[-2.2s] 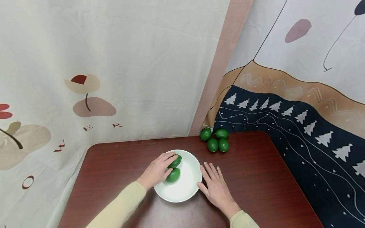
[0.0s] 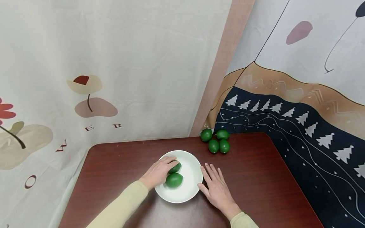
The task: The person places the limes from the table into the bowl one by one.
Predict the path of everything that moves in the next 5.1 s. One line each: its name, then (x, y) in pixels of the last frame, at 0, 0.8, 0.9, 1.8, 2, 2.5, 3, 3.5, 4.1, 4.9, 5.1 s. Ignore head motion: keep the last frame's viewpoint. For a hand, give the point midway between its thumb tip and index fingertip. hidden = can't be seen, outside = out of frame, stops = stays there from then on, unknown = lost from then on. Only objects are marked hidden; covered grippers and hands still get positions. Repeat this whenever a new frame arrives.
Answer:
left hand: (167, 168) (165, 167) (165, 167) (160, 168) (159, 167) (154, 170) (150, 173) (150, 176) stops

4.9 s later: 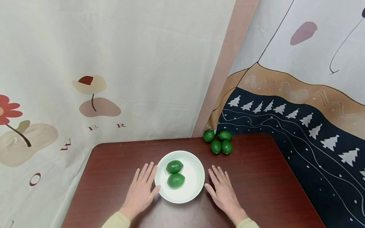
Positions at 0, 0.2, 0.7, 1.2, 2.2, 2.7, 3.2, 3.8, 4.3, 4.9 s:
right hand: (202, 178) (205, 178) (210, 173) (210, 168) (211, 158) (211, 155) (211, 152) (210, 150) stops

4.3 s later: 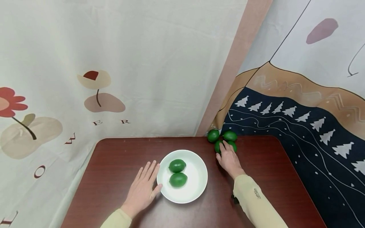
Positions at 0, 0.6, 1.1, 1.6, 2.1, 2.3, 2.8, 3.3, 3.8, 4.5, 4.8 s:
green lime: (220, 147) (220, 147) (218, 149) (218, 151) (217, 154) (216, 155) (218, 157) (218, 158) (218, 158) (215, 158) (214, 159)
right hand: (214, 148) (213, 148) (211, 150) (212, 152) (211, 155) (211, 155) (213, 157) (213, 157) (213, 158) (210, 158) (210, 158)

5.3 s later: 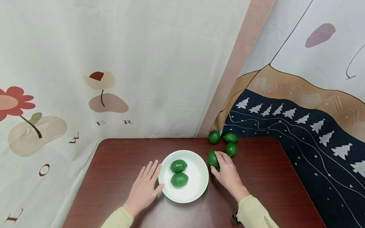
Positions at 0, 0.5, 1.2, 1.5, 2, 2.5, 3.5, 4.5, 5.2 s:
green lime: (213, 160) (212, 160) (208, 162) (207, 162) (204, 163) (201, 165) (196, 169) (194, 172) (194, 172)
right hand: (209, 160) (207, 160) (203, 162) (202, 163) (199, 164) (196, 165) (190, 170) (188, 172) (187, 173)

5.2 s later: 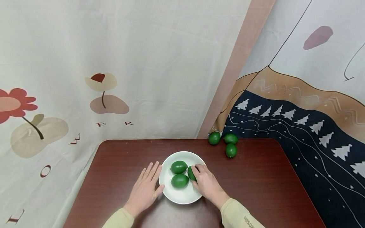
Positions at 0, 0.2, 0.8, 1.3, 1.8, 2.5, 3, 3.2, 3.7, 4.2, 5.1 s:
right hand: (187, 174) (187, 174) (186, 174) (187, 173) (187, 174) (188, 175) (192, 172) (195, 171) (202, 169) (209, 165) (215, 158)

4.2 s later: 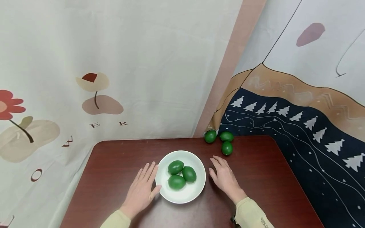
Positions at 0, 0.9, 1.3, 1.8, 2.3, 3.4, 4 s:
right hand: (206, 164) (212, 157) (214, 155) (216, 154) (219, 153) (221, 149) (223, 147)

